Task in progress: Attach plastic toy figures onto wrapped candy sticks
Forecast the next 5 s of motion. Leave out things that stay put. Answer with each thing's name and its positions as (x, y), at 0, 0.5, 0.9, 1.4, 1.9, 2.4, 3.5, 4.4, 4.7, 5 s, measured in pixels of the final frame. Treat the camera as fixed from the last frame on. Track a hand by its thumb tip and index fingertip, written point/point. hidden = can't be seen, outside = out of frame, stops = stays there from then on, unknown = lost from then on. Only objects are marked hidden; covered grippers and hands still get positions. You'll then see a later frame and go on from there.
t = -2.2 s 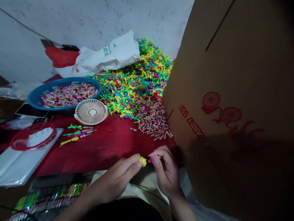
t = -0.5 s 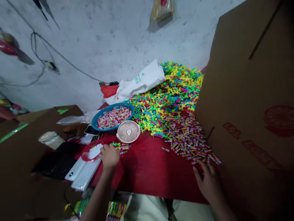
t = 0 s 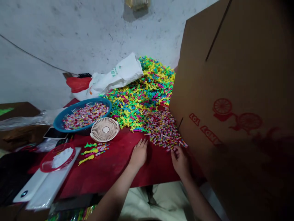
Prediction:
magenta toy figure: hidden hidden hidden (129, 149) (125, 159) (147, 170) (153, 179) (148, 181) (119, 154) (90, 156)
wrapped candy stick: hidden hidden hidden hidden (170, 152) (164, 166) (165, 175) (159, 179) (127, 149) (122, 150)
left hand: (144, 149)/(148, 142) (141, 140)/(141, 138) (135, 135)/(137, 134) (132, 149)/(126, 144) (131, 157)/(128, 158) (148, 170)/(149, 173) (154, 179)/(149, 192) (152, 184)/(155, 190) (122, 156)/(120, 159) (113, 153)/(110, 147)
right hand: (172, 149)/(172, 148) (172, 150)/(171, 149) (171, 150)/(173, 145) (175, 149)/(174, 146) (172, 151)/(170, 150) (162, 165)/(160, 165) (164, 176)/(162, 175) (159, 179)/(156, 181) (167, 153)/(165, 149) (165, 154)/(165, 148)

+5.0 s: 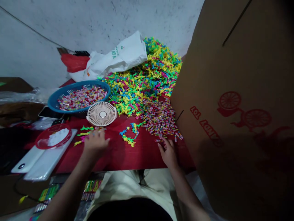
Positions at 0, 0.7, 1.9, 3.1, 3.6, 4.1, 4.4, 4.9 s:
magenta toy figure: (85, 139) (92, 146) stops
wrapped candy stick: (116, 137) (102, 139) (102, 139) (102, 139) (102, 139) (102, 139) (102, 139) hidden
yellow toy figure: (129, 141) (132, 138) (132, 152) (129, 154) (93, 142) (90, 140) stops
wrapped candy stick: hidden (158, 144) (147, 153) (150, 154) (103, 135) (100, 133) (100, 133) hidden
green toy figure: hidden hidden (139, 147) (139, 153) (139, 153) (139, 153) (139, 152) (142, 156)
wrapped candy stick: hidden hidden hidden hidden hidden hidden (162, 144) (155, 157)
left hand: (109, 138)/(106, 132) (129, 142)/(130, 142) (141, 155)/(138, 152) (137, 154)/(133, 154) (98, 139)/(95, 139) (120, 143)/(118, 147) (145, 155)/(139, 157) (145, 156)/(140, 153)
right hand: (160, 144)/(160, 138) (158, 143)/(158, 144) (150, 153)/(145, 152) (153, 155)/(149, 151) (160, 145)/(161, 138) (161, 142)/(162, 139) (161, 141)/(161, 144) (154, 158)/(151, 154)

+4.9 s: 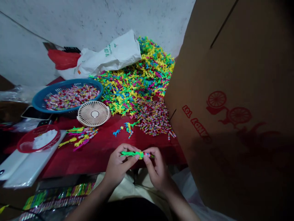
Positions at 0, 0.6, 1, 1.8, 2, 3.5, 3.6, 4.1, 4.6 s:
green toy figure: (132, 154) (130, 155) (131, 159) (72, 140) (67, 137) hidden hidden hidden hidden
wrapped candy stick: (148, 155) (151, 158) (151, 161) (87, 135) hidden hidden hidden hidden hidden
blue toy figure: (118, 132) (118, 132) (118, 132) (118, 132) (118, 132) (134, 161) (133, 163) (133, 165) (136, 166)
wrapped candy stick: hidden hidden hidden hidden hidden (147, 155) (147, 156) (150, 158) (154, 162)
left hand: (139, 156)/(134, 152) (138, 157)/(133, 157) (140, 162)/(137, 163) (88, 134)/(82, 137) (77, 134)/(69, 136) (137, 162)/(143, 155) (137, 163)/(139, 163) (135, 165)/(136, 170) (136, 168)/(140, 166)
right hand: (147, 156)/(145, 153) (151, 162)/(148, 158) (152, 164)/(148, 163) (164, 140)/(164, 137) (163, 141)/(164, 139) (149, 152)/(150, 148) (149, 154)/(149, 152) (151, 156)/(151, 155) (154, 157)/(156, 159)

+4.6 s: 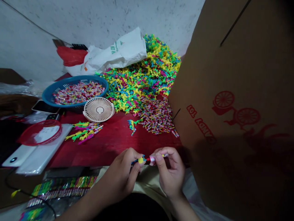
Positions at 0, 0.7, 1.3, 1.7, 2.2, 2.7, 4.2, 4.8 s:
blue toy figure: (139, 161) (140, 161) (113, 135) (99, 132) (84, 129) (84, 129) hidden hidden
wrapped candy stick: (157, 158) (154, 160) (123, 132) hidden hidden hidden hidden hidden
blue toy figure: (131, 125) (131, 125) (131, 125) (131, 125) (128, 127) (122, 135) (126, 146) (125, 154)
wrapped candy stick: hidden hidden hidden hidden hidden (160, 137) (147, 152) (145, 158)
yellow toy figure: (131, 125) (131, 125) (131, 125) (131, 125) (128, 129) (122, 138) (125, 140) (125, 140)
left hand: (138, 163)/(142, 161) (140, 161)/(142, 167) (113, 136)/(113, 138) (112, 130)/(110, 130) (130, 130)/(130, 128) (122, 140)/(117, 135) (139, 151)/(132, 150) (137, 160)/(132, 158)
right hand: (156, 154)/(158, 155) (156, 158)/(156, 159) (160, 136)/(158, 132) (158, 136)/(158, 131) (153, 136)/(156, 139) (157, 135)/(158, 138) (148, 154)/(144, 151) (148, 159)/(143, 163)

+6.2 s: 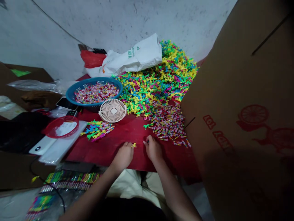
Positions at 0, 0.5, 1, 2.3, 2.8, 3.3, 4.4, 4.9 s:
yellow toy figure: (134, 145) (137, 146) (145, 161) (148, 164) (151, 161) (151, 161) (151, 172) (134, 142)
wrapped candy stick: (147, 141) (149, 155) (158, 165) (163, 167) (167, 165) (167, 164) hidden (147, 158)
left hand: (135, 148)/(134, 149) (142, 148)/(139, 145) (148, 163)/(141, 161) (147, 165)/(148, 166) (146, 164)/(149, 158) (144, 162)/(147, 159) (143, 172)/(152, 172) (126, 140)/(123, 138)
right hand: (145, 141)/(145, 141) (150, 159)/(146, 153) (157, 165)/(149, 166) (163, 167)/(157, 168) (165, 166)/(160, 166) (167, 165)/(161, 166) (157, 182)/(151, 168) (161, 161)/(159, 152)

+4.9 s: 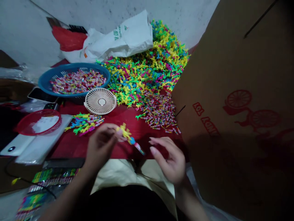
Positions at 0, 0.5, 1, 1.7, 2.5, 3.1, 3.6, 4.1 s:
yellow toy figure: (125, 133) (82, 114) (81, 115) (81, 115) (81, 115) (81, 115) hidden hidden
green toy figure: (140, 116) (140, 116) (136, 120) (139, 139) (145, 156) (139, 153) (80, 122) (78, 128)
wrapped candy stick: hidden hidden (168, 133) (153, 142) (156, 152) (149, 149) hidden hidden
left hand: (117, 132)/(114, 130) (104, 116)/(96, 117) (139, 121)/(138, 121) (141, 145)/(142, 142) (144, 155)/(140, 168) (135, 151)/(132, 159) (87, 121)/(80, 120) (133, 104)/(129, 95)
right hand: (153, 149)/(151, 140) (165, 133)/(167, 129) (165, 132)/(167, 132) (153, 144)/(149, 140) (154, 153)/(149, 152) (150, 148)/(148, 146) (165, 134)/(167, 131) (166, 130)/(167, 128)

